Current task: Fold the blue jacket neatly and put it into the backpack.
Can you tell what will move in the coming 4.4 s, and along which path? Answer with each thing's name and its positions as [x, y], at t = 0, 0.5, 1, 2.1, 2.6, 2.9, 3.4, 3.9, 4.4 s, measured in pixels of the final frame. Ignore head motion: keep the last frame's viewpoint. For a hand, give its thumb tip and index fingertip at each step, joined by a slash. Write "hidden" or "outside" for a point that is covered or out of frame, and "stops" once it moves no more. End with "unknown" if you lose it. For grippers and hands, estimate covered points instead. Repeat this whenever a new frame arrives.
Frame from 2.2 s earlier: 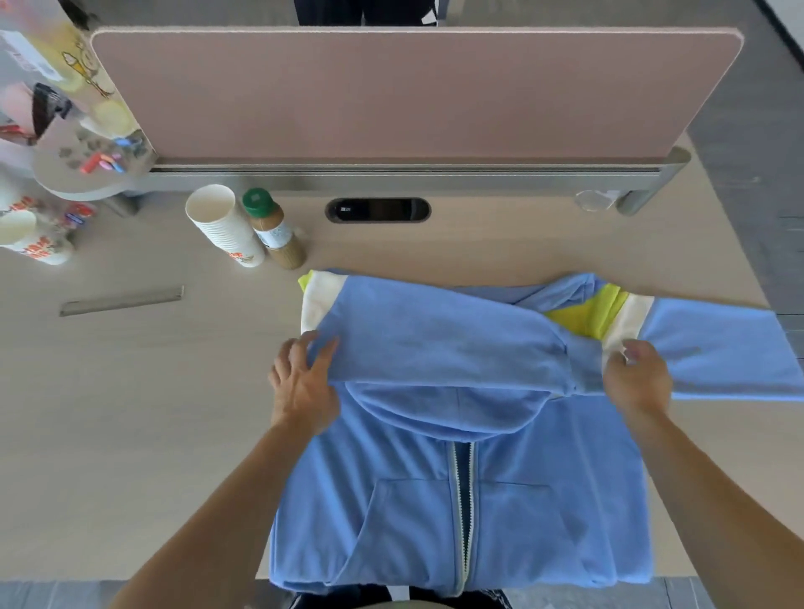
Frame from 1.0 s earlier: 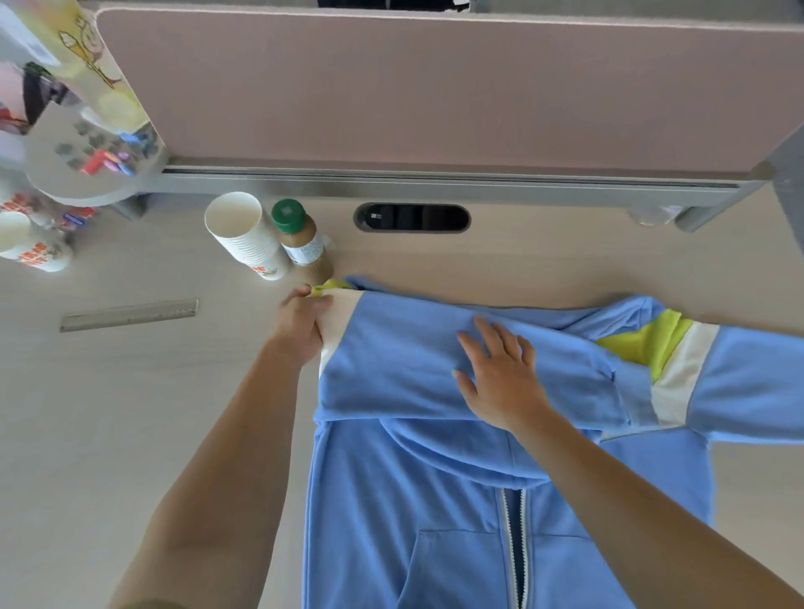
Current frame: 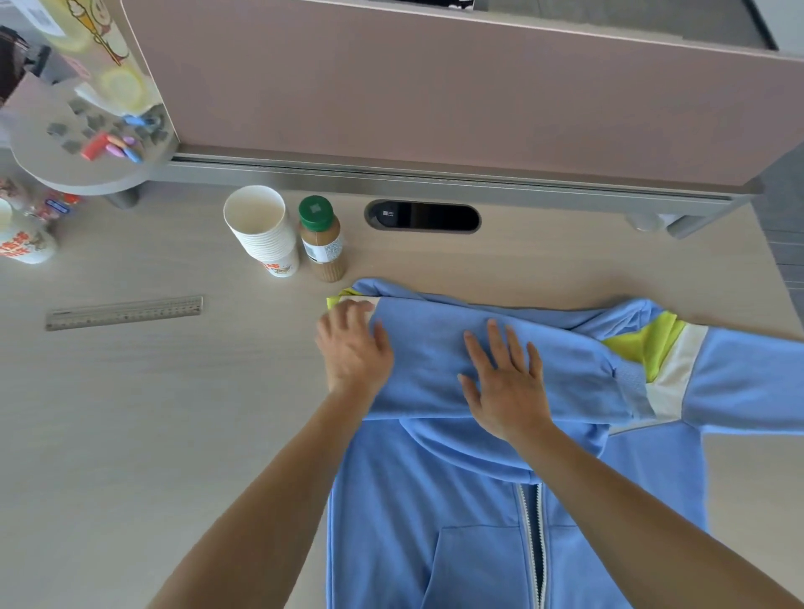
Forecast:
blue zip-up hooded jacket: [521, 452] [525, 455] [533, 452] [546, 463] [535, 464] [522, 451] [563, 472] [540, 472] [541, 473]
left hand: [377, 325]/[366, 311] [469, 356]/[419, 328] [648, 435]/[626, 380] [626, 407]/[607, 379] [560, 444]/[512, 402] [604, 354]/[562, 321] [558, 311]/[566, 313] [420, 413]/[404, 414] [378, 461]/[394, 420]
right hand: [465, 376]/[475, 340] [540, 388]/[540, 353] [787, 409]/[779, 407] [694, 427]/[665, 405] [617, 439]/[589, 394] [625, 452]/[613, 401] [652, 402]/[649, 374] [571, 418]/[560, 381] [606, 351]/[602, 356]

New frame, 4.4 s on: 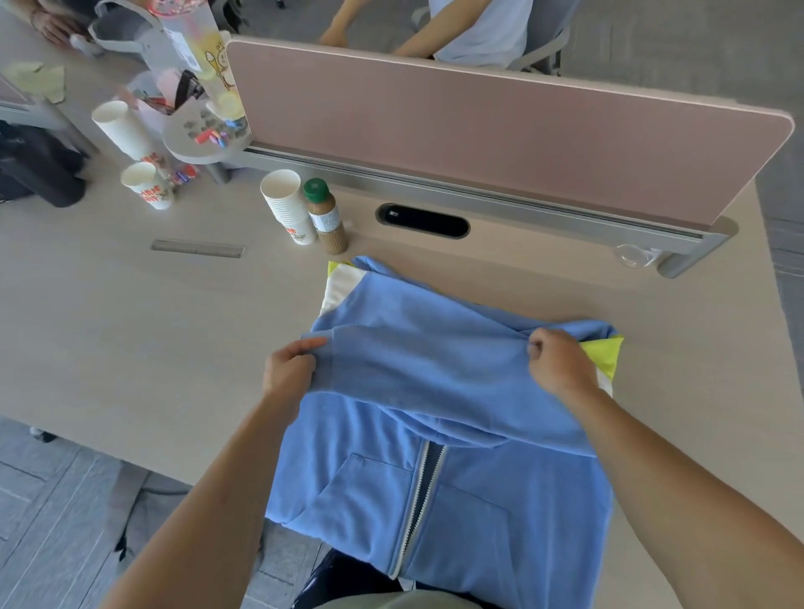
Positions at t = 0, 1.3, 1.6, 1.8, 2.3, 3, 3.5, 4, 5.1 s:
blue zip-up hooded jacket: [440, 427] [460, 420] [468, 419] [485, 419] [501, 420] [486, 420] [481, 421] [476, 429] [473, 428]
left hand: [308, 370]/[328, 344] [580, 390]/[588, 358] [627, 361]/[611, 351] [657, 329]/[641, 340] [652, 353]/[635, 334] [607, 357]/[588, 337] [605, 346]/[596, 335] [480, 369]/[451, 340] [398, 311]/[382, 294]
right hand: [537, 348]/[532, 352] [620, 453]/[626, 465] [608, 464]/[620, 481] [627, 462]/[634, 481] [655, 438]/[661, 446] [626, 438]/[633, 433] [678, 433]/[672, 441] [669, 355]/[668, 362] [545, 379]/[570, 349]

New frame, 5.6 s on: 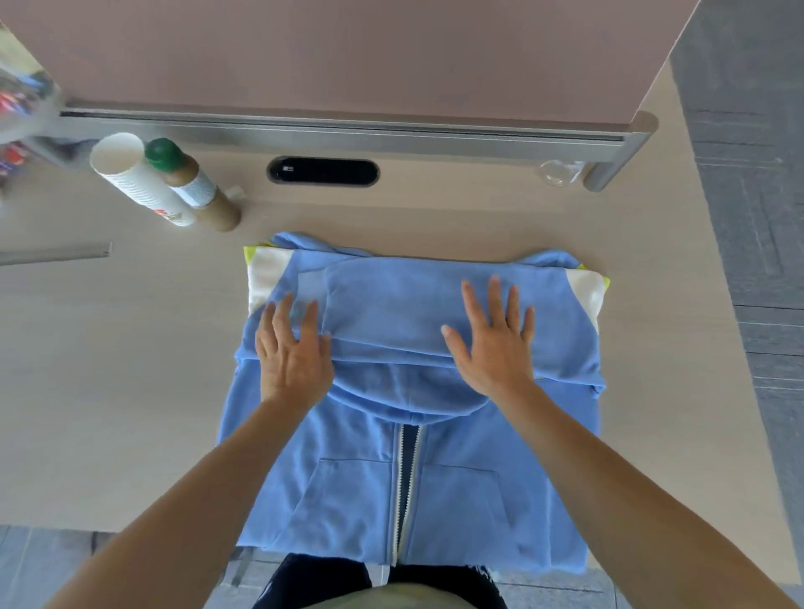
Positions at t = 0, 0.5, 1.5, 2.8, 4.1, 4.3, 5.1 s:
blue zip-up hooded jacket: [415, 396] [411, 370] [410, 364] [383, 570] [415, 355] [414, 350] [415, 348]
left hand: [324, 338]/[312, 307] [352, 313]/[337, 277] [311, 423]/[294, 393] outside [306, 279]/[298, 267] [352, 304]/[346, 271] [363, 305]/[354, 287]
right hand: [448, 325]/[470, 282] [400, 300]/[413, 264] [466, 389]/[476, 357] outside [532, 272]/[543, 266] [441, 282]/[448, 264] [446, 290]/[458, 288]

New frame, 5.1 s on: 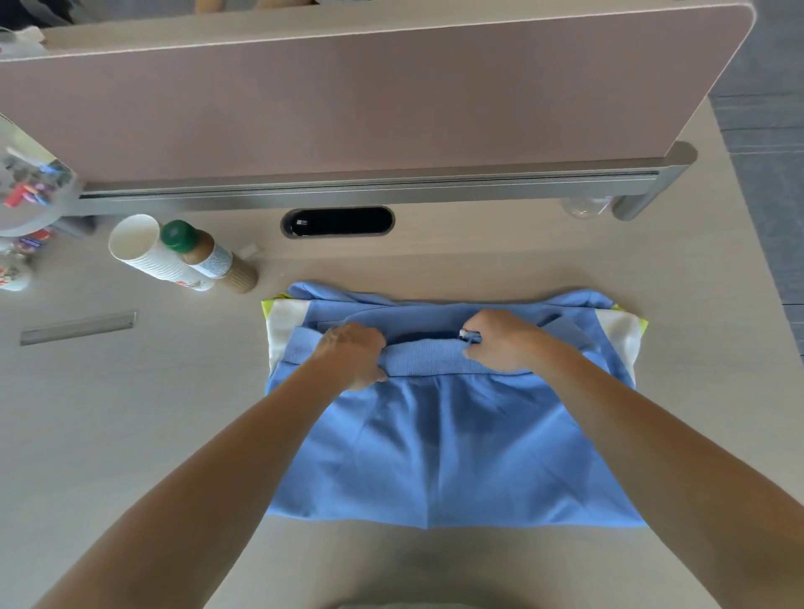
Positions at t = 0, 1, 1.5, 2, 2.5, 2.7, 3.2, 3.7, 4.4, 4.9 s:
blue zip-up hooded jacket: [446, 412] [442, 406] [440, 389] [443, 376] [450, 378] [475, 394] [479, 394] [476, 406] [470, 405] [516, 427]
left hand: [388, 368]/[377, 347] [329, 326]/[320, 330] [313, 304]/[317, 289] [390, 333]/[366, 301] [419, 381]/[391, 338] [445, 405]/[418, 366] [442, 346]/[418, 330] [471, 332]/[457, 295] [384, 267]/[404, 216] [450, 288]/[469, 269]
right hand: [474, 347]/[487, 347] [540, 344]/[557, 345] [559, 301]/[569, 287] [455, 344]/[463, 302] [464, 393]/[460, 354] [513, 377]/[513, 337] [533, 362]/[559, 325] [542, 427]/[543, 431] [671, 464]/[632, 429] outside

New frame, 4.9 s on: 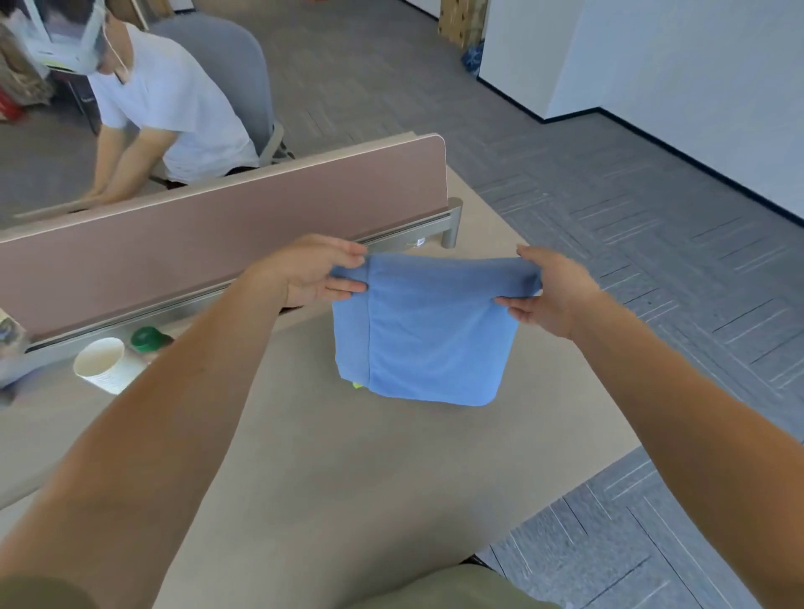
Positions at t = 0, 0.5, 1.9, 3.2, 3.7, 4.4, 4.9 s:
blue zip-up hooded jacket: [425, 324] [465, 300] [391, 392] [378, 350] [373, 346] [382, 350] [399, 433]
left hand: [362, 263]/[368, 255] [390, 312]/[383, 314] [371, 413]/[337, 362] [362, 330]/[344, 311] [362, 354]/[345, 334] [352, 360]/[345, 345] [379, 460]/[354, 433]
right hand: [512, 247]/[516, 250] [532, 305]/[530, 315] [401, 321]/[404, 322] [360, 319]/[358, 298] [385, 347]/[383, 323] [399, 326]/[398, 301] [423, 406]/[400, 368]

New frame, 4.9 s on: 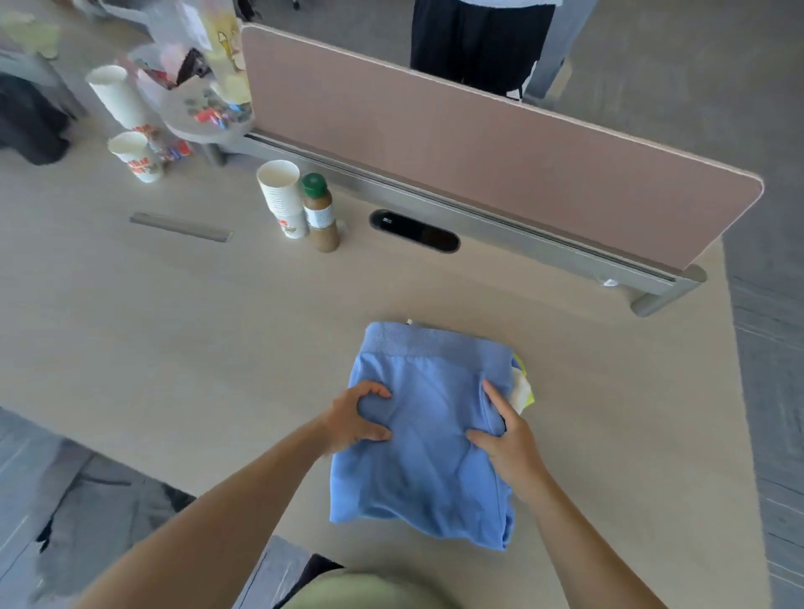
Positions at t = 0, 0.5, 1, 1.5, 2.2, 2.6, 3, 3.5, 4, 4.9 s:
blue zip-up hooded jacket: [427, 433] outside outside hidden hidden hidden outside outside outside outside
left hand: [392, 438]/[393, 396] outside unknown
right hand: [469, 433]/[479, 382] [113, 582]/[51, 590] outside unknown

